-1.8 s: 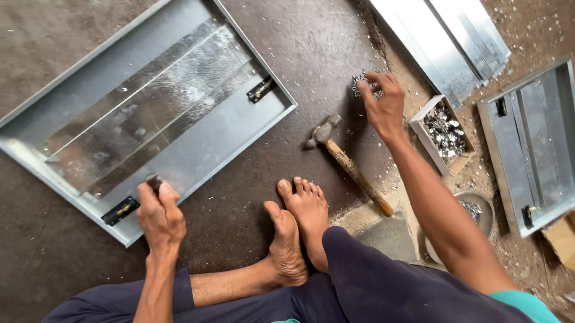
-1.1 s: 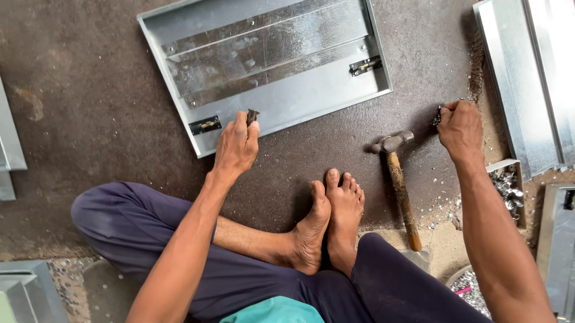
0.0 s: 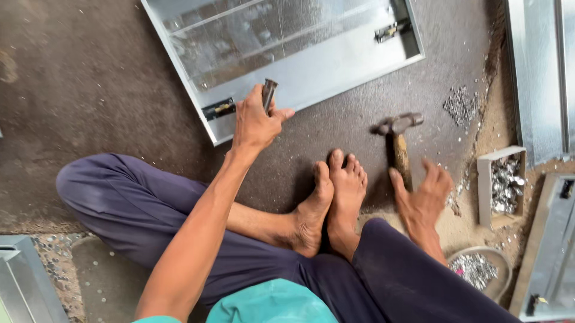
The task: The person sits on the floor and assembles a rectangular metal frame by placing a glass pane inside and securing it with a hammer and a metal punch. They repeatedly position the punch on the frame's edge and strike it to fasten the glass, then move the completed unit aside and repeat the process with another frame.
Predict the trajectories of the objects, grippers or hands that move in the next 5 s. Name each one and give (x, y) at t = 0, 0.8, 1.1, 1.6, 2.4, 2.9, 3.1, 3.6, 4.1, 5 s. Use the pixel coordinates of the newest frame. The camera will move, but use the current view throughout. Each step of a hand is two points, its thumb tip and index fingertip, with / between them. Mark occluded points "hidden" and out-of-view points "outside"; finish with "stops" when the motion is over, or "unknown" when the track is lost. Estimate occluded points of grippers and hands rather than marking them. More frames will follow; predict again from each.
rectangular metal tray with latches and fitted strip: (280, 45) (280, 45) (280, 45) (280, 45) (280, 45) (280, 45) (280, 45) (444, 109) outside outside
wooden-handled hammer: (402, 157) (347, 95) (365, 79) (388, 73) (397, 60) (389, 143) (396, 154) (412, 156) stops
short steel punch: (268, 95) (238, 55) (299, 33) (300, 49) outside (278, 7) (316, 135) hidden hidden (336, 153)
left hand: (295, 110)/(270, 107) (253, 61)/(252, 60) (302, 41)/(310, 26) (303, 45)/(315, 30) outside (279, 14)/outside (308, 126)/(312, 103) (416, 170)/(427, 154) (447, 198)/(460, 193) (408, 159)/(411, 154)
right hand: (394, 172)/(425, 161) (357, 136)/(359, 145) (380, 121)/(374, 138) (384, 134)/(376, 148) (397, 108)/(390, 111) (395, 176)/(395, 180) (405, 175)/(419, 171) (455, 162)/(442, 152) outside (574, 257)/(563, 263)

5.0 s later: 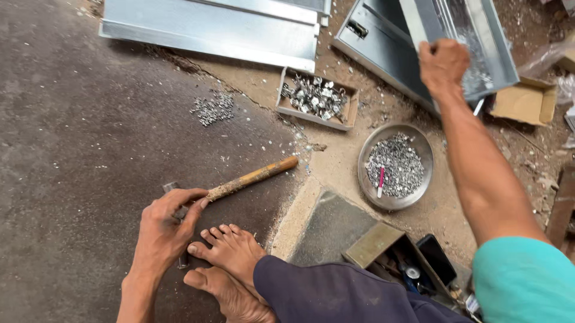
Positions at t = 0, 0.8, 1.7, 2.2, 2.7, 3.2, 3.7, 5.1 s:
rectangular metal tray with latches and fitted strip: (463, 40) (430, 48) hidden hidden hidden hidden (324, 117) (324, 117)
short steel punch: (183, 258) (183, 258) (183, 258) (183, 258) (183, 258) (183, 258) (162, 223) (202, 217)
left hand: (206, 201)/(207, 192) (267, 270)/(258, 229) outside outside unknown
right hand: (424, 46)/(428, 56) (382, 95)/(393, 82) (210, 155)/(199, 148) unknown

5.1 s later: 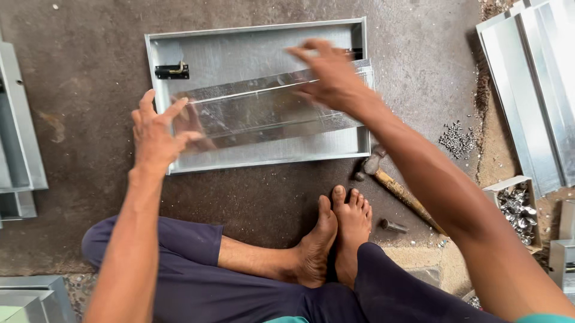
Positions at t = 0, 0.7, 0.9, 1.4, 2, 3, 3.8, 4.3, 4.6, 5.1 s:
rectangular metal tray with black latches: (259, 97) (259, 97) (259, 97) (259, 97) (259, 97) (240, 111) (233, 114) stops
wooden-handled hammer: (402, 193) (402, 193) (402, 193) (402, 193) (402, 193) (402, 193) (427, 195) (419, 170) (388, 154) (407, 91)
short steel punch: (394, 226) (394, 226) (394, 226) (394, 226) (394, 226) (394, 226) (365, 169) (346, 131) (324, 56) (325, 64)
shiny reflective ribbed strip: (274, 106) (260, 112) (256, 116) (233, 122) (230, 123) (249, 122) (243, 126) stops
left hand: (200, 141)/(186, 100) (181, 145)/(178, 99) (174, 149)/(168, 104) (146, 157)/(139, 114) (147, 168)/(141, 121) (167, 165)/(157, 121) (408, 212)/(410, 203) (355, 128)/(354, 117) (335, 64)/(325, 49) (337, 71)/(333, 62)
right hand: (299, 92)/(292, 56) (379, 115)/(392, 86) (443, 126)/(453, 118) (455, 123)/(455, 124) (339, 74)/(332, 59) (342, 89)/(348, 96) (448, 213)/(459, 207) (425, 213)/(418, 211) (398, 191)/(392, 197) (409, 138)/(399, 159)

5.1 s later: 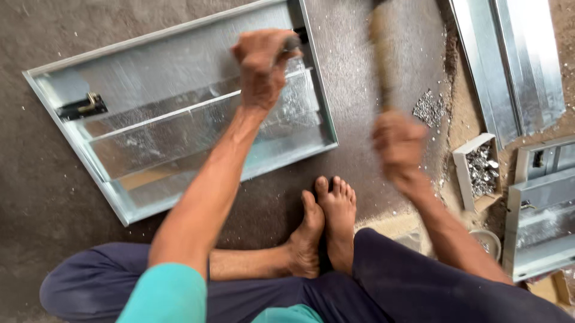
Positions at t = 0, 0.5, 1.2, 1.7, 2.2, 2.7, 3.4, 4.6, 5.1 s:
rectangular metal tray with black latches: (184, 108) (184, 108) (184, 108) (184, 108) (182, 107) (185, 111) (203, 111) stops
wooden-handled hammer: (385, 67) (395, 69) (397, 136) (398, 166) (396, 165) (396, 165) (396, 165) (353, 146) (378, 135)
short steel punch: (289, 44) (286, 43) (261, 25) (185, 65) (138, 125) (98, 177) (118, 177) (317, 70) (330, 89)
shiny reflective ribbed strip: (202, 126) (202, 126) (202, 126) (202, 126) (194, 118) (202, 121) (224, 116) (219, 118) (219, 118)
left hand: (301, 45)/(295, 34) (298, 39)/(293, 36) (271, 26)/(256, 12) (168, 53)/(170, 49) (106, 175)/(80, 145) (124, 189)/(97, 155) (147, 190)/(114, 152) (323, 79)/(319, 60) (335, 98)/(330, 85)
right hand: (389, 118)/(378, 138) (398, 134)/(390, 153) (544, 114)/(488, 126) (409, 189)/(416, 194) (415, 97)/(419, 99) (398, 85)/(394, 83) (335, 98)/(338, 91) (361, 176)/(362, 186) (396, 173)/(386, 186)

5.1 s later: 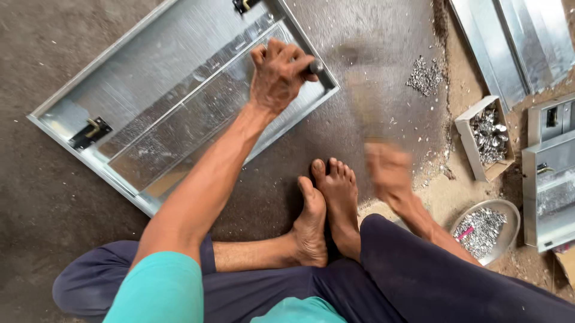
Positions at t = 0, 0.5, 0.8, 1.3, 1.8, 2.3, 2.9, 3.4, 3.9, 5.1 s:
rectangular metal tray with black latches: (187, 97) (187, 97) (187, 97) (190, 76) (140, 122) (201, 104) (165, 117) stops
wooden-handled hammer: (368, 108) (347, 117) (383, 157) (391, 157) (391, 157) (393, 152) (323, 106) (335, 90) (345, 114) (376, 141)
short steel punch: (314, 67) (270, 32) (228, 135) (219, 121) (178, 87) (233, 109) (236, 54) (256, 68) (199, 36) (234, 161)
left hand: (321, 77)/(314, 64) (283, 27)/(269, 12) (241, 130)/(238, 122) (225, 122)/(220, 125) (228, 97)/(184, 88) (254, 107)/(232, 104) (248, 56)/(238, 42) (264, 67)/(255, 53) (213, 30)/(206, 30) (270, 170)/(238, 163)
right hand: (390, 144)/(382, 160) (354, 153)/(354, 153) (405, 165)/(408, 163) (408, 83)/(412, 84) (268, 83)/(267, 53) (403, 175)/(419, 171) (341, 140)/(345, 155) (348, 130)/(347, 146) (356, 145)/(360, 149) (385, 76)/(392, 74)

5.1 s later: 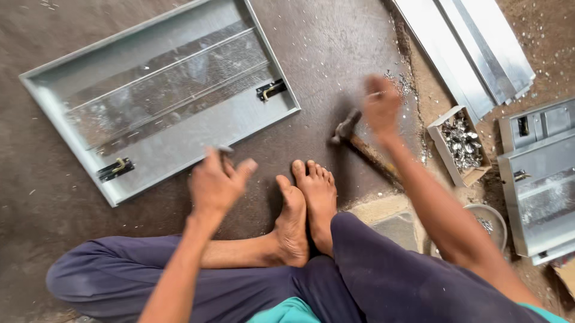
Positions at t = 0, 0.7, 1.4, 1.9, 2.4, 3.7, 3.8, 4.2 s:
wooden-handled hammer: (368, 155) (368, 155) (368, 155) (374, 157) (304, 89) (371, 151) stops
short steel punch: (223, 156) (190, 172) (213, 163) (227, 42) (242, 46) (223, 52) (256, 112) (272, 140)
left hand: (254, 165)/(227, 159) (220, 182)/(191, 172) (240, 177)/(212, 163) (241, 48)/(228, 36) (243, 47)/(240, 30) (233, 54)/(233, 56) (261, 108)/(259, 109) (281, 145)/(270, 138)
right hand: (357, 90)/(364, 88) (267, 68)/(263, 63) (273, 73)/(281, 78) (375, 175)/(392, 163) (318, 123)/(324, 138) (378, 172)/(388, 176) (391, 166)/(391, 170) (389, 69)/(397, 72)

